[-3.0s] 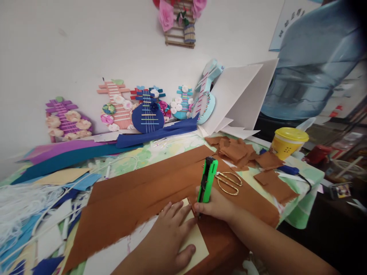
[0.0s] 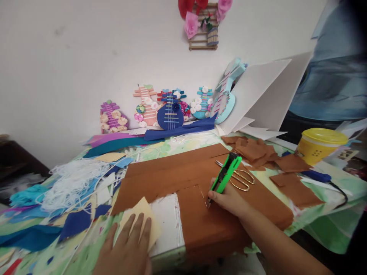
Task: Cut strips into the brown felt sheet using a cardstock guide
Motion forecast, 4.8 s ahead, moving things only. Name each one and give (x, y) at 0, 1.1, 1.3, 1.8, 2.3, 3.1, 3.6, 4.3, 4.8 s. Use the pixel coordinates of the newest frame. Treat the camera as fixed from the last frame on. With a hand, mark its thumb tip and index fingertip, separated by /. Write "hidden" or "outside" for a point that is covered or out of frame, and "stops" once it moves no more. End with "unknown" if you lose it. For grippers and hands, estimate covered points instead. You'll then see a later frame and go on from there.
green and black utility knife: (225, 176) (228, 185) (230, 184) (227, 180) (229, 187) (225, 181) (228, 185) stops
pale yellow cardstock square: (136, 228) (135, 218) stops
left hand: (142, 257)/(151, 226) (209, 249)/(206, 226) (209, 250)/(206, 228) (213, 251)/(207, 223) (215, 252)/(207, 222) (210, 249)/(208, 222) stops
right hand: (207, 191)/(214, 195) (202, 204)/(213, 200) (203, 200)/(214, 197) (204, 200)/(214, 197) (202, 201)/(211, 200) (202, 198)/(213, 198) (201, 201)/(212, 200) stops

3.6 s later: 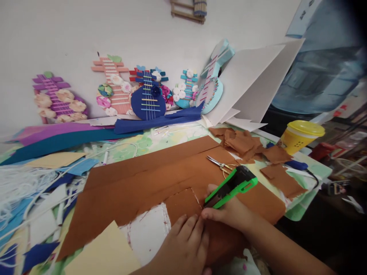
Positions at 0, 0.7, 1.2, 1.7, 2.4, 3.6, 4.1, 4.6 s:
green and black utility knife: (231, 188) (228, 187) (228, 187) (225, 182) (224, 182) (225, 187) (223, 190) (225, 186)
left hand: (213, 269)/(207, 230) (212, 267)/(207, 228) (211, 267)/(206, 230) (211, 270)/(207, 230) (212, 269)/(206, 228) (212, 270)/(206, 230) (211, 258)/(205, 228) (206, 248)/(204, 227)
right hand: (200, 213)/(211, 206) (202, 210)/(214, 207) (201, 213)/(212, 207) (210, 209)/(215, 202) (208, 216)/(213, 207) (201, 213)/(214, 209) (201, 218)/(213, 213) (201, 213)/(212, 204)

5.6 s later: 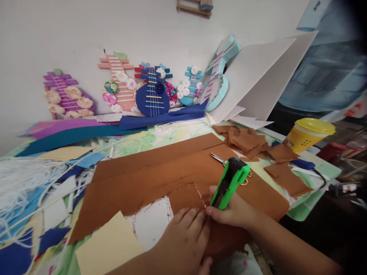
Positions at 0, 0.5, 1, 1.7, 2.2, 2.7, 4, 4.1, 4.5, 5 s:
green and black utility knife: (229, 185) (235, 191) (230, 186) (233, 189) (229, 187) (229, 181) (233, 190) (234, 190) (231, 183) (231, 184)
left hand: (214, 261)/(209, 220) (213, 261)/(210, 225) (213, 261)/(209, 226) (213, 259)/(210, 225) (215, 240)/(208, 226) (213, 260)/(209, 227) stops
right hand: (206, 210)/(217, 210) (207, 218)/(218, 211) (208, 214)/(219, 207) (206, 215)/(219, 210) (205, 214)/(217, 206) (207, 210)/(218, 205) (205, 213)/(218, 206) (206, 218)/(217, 207) (207, 211)/(218, 204) (209, 214)/(217, 205)

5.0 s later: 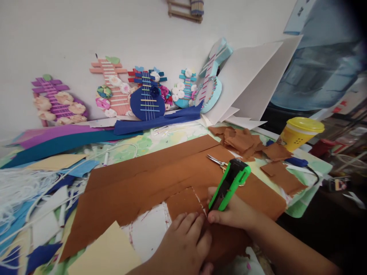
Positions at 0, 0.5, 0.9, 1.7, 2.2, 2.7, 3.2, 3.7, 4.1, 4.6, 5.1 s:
green and black utility knife: (229, 186) (230, 185) (230, 186) (229, 195) (235, 189) (234, 190) (234, 189) (232, 194) (238, 191) (238, 195) (243, 196)
left hand: (213, 266)/(208, 230) (215, 269)/(211, 229) (213, 271)/(212, 236) (213, 271)/(215, 233) (214, 270)/(213, 236) (214, 271)/(214, 235) (212, 270)/(213, 235) (212, 272)/(213, 232) (213, 272)/(213, 234) (213, 271)/(214, 230) (214, 271)/(214, 230)
right hand: (207, 218)/(216, 209) (212, 216)/(221, 211) (214, 214)/(220, 208) (205, 218)/(217, 220) (213, 214)/(222, 210) (210, 218)/(222, 213) (211, 212)/(221, 212) (208, 219)/(221, 221) (215, 215)/(224, 214) (212, 217)/(222, 216) (213, 221)/(224, 219)

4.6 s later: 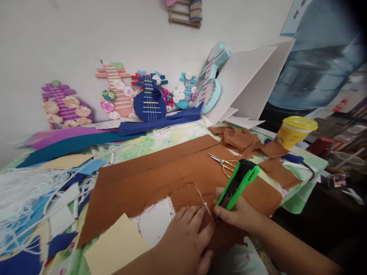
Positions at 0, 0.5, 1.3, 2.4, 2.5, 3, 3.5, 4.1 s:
left hand: (214, 255)/(215, 220) (215, 255)/(215, 220) (212, 258)/(216, 232) stops
right hand: (212, 208)/(222, 207) (214, 211)/(223, 209) (212, 216)/(221, 212) (214, 217)/(224, 214) (214, 218)/(223, 215) (214, 219)/(224, 211) (215, 224)/(225, 214) (214, 220)/(224, 217)

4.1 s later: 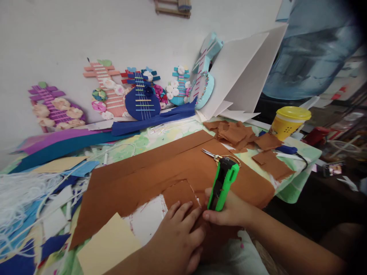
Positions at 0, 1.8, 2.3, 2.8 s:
green and black utility knife: (222, 186) (203, 149) (201, 159) (201, 159)
gold-handled scissors: (218, 158) hidden (221, 162) (234, 151)
left hand: (203, 250)/(207, 225) (197, 218)/(204, 213) unknown
right hand: (203, 215)/(214, 211) (204, 163)/(217, 163) (224, 170)/(228, 168) (231, 156)/(237, 159)

